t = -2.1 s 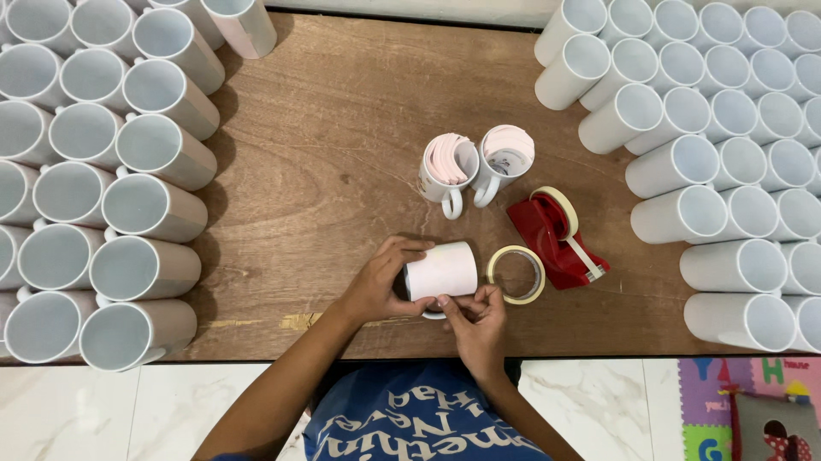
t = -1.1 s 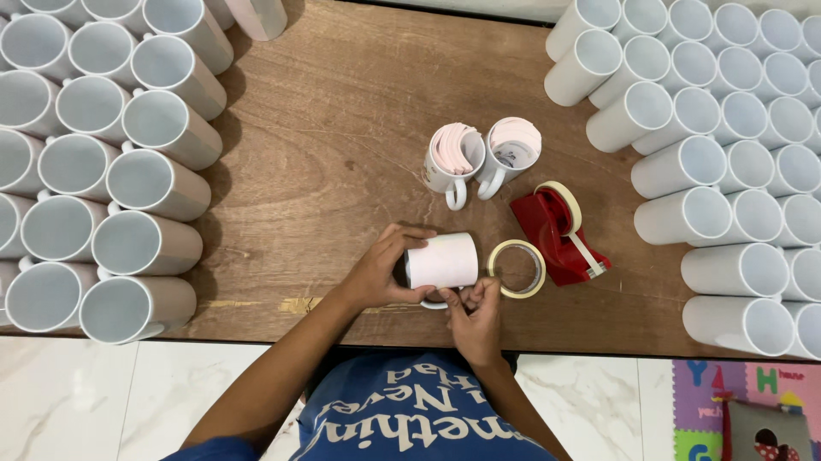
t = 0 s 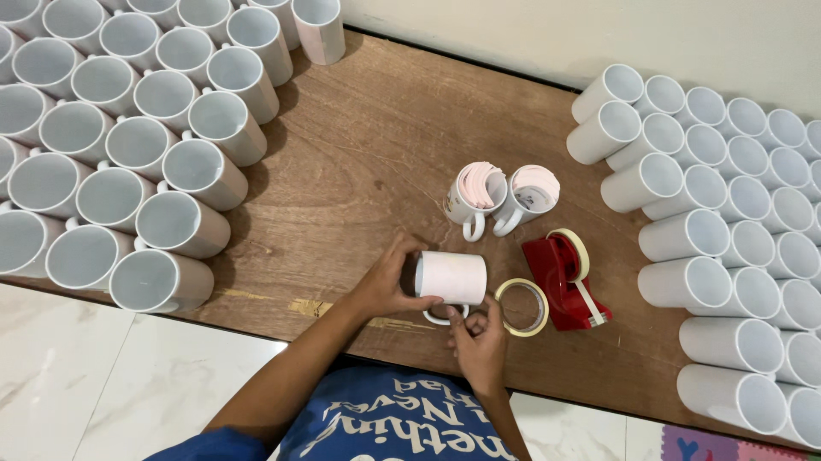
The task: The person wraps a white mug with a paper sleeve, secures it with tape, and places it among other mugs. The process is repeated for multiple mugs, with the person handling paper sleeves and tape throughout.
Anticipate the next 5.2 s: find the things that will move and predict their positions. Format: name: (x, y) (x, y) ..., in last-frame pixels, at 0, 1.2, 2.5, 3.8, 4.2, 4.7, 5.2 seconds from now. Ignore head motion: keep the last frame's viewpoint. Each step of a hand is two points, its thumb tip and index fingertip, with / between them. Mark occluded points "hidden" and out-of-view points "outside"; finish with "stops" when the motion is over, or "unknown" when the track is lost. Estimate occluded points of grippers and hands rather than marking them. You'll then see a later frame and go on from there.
white mug wrapped in pink paper: (450, 278) (453, 276) (324, 98) (307, 60) stops
white mug: (684, 283) (684, 283) (684, 283) (684, 283) (684, 283) (696, 288) (521, 332)
left hand: (439, 301)/(427, 252) (418, 282)/(469, 271) (316, 136)/(296, 118) (340, 137)/(339, 137) (555, 278)/(549, 277) (577, 313)/(570, 314) (498, 301)/(513, 263)
right hand: (451, 312)/(473, 293) (451, 317)/(500, 264) (316, 126)/(347, 79) (364, 188)/(380, 152) (636, 275)/(657, 265) (682, 305)/(693, 296) (560, 340)/(546, 326)

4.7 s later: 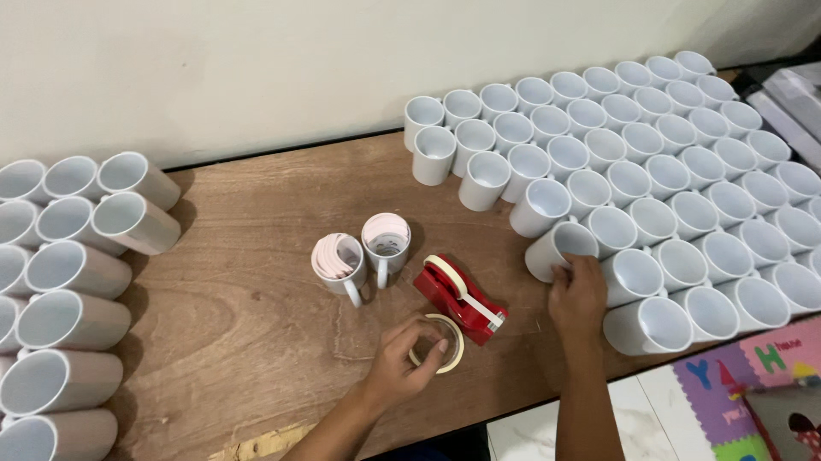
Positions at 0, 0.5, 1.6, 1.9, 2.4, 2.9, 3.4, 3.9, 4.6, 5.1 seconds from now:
white mug: (561, 251) (446, 366) (344, 346) (341, 352) stops
left hand: (444, 340)/(440, 343) (362, 370)/(380, 319) (335, 365)/(312, 333) (333, 375)/(307, 340) (345, 378)/(317, 343) (340, 373)/(315, 343) stops
right hand: (560, 270)/(563, 259) (482, 355)/(465, 348) (357, 372)/(375, 312) (354, 377)/(368, 316) (354, 370)/(365, 312) (374, 301)/(375, 288) (352, 266)/(355, 245) (356, 251)/(360, 229) (371, 258)/(375, 231) (340, 267)/(334, 235)

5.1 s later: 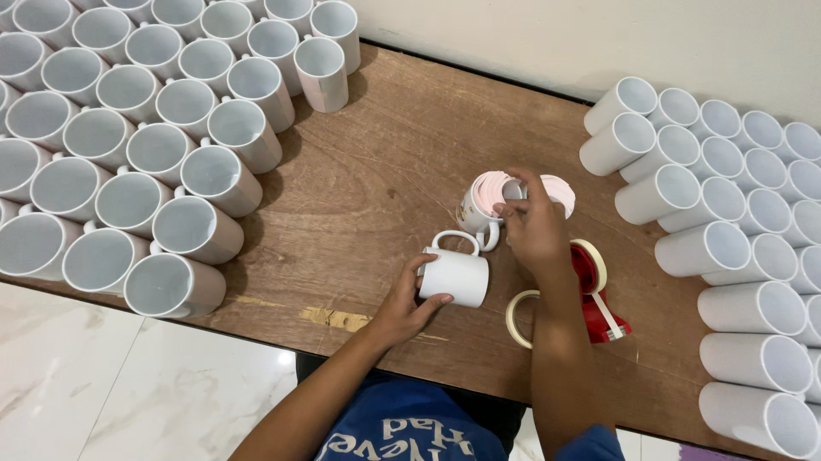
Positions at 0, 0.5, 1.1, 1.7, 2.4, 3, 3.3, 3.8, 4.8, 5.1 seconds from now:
pink paper sleeve: hidden (533, 179) (451, 282) (452, 286) (452, 295) stops
left hand: (447, 295)/(437, 260) (446, 299)/(434, 260) (439, 290)/(432, 253) (435, 298)/(434, 264) (434, 317)/(436, 275) stops
right hand: (501, 205)/(511, 172) (549, 179)/(584, 169) (437, 268)/(436, 239) (461, 311)/(470, 277) (460, 323)/(472, 286) stops

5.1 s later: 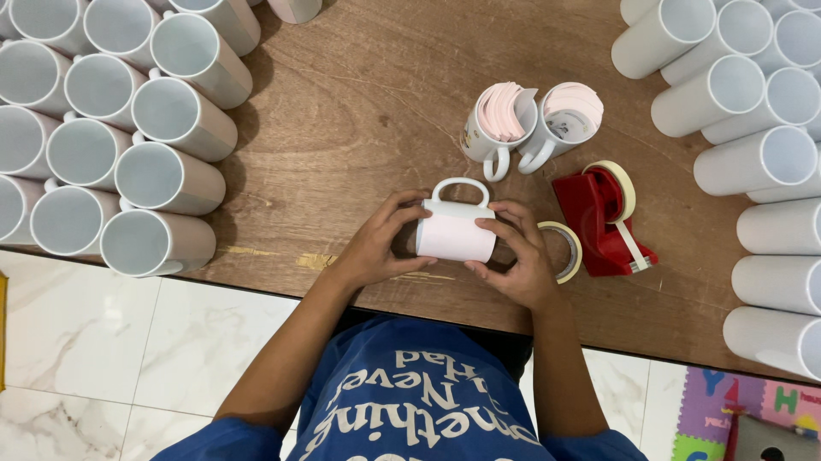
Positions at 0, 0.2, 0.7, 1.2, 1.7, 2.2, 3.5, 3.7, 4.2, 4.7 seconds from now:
small piece of masking tape: hidden hidden hidden hidden hidden (643, 244) (659, 279) (645, 279) (482, 218) (457, 215)
right hand: (466, 263)/(478, 220) (466, 262)/(478, 220) (473, 275)/(506, 211) (635, 240)/(640, 234) (644, 243)/(640, 250) (650, 248)/(648, 246) (662, 282)/(677, 275) (641, 280)/(650, 275) (479, 216)/(478, 216) (449, 218)/(459, 195)

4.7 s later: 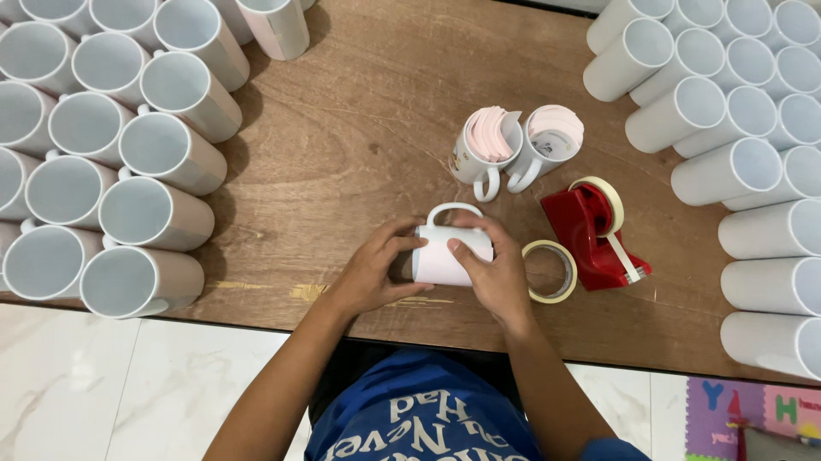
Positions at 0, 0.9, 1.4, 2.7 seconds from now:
right hand: (446, 243)/(455, 220) (455, 234)/(472, 231) (452, 235)/(466, 229) (658, 264)/(649, 256)

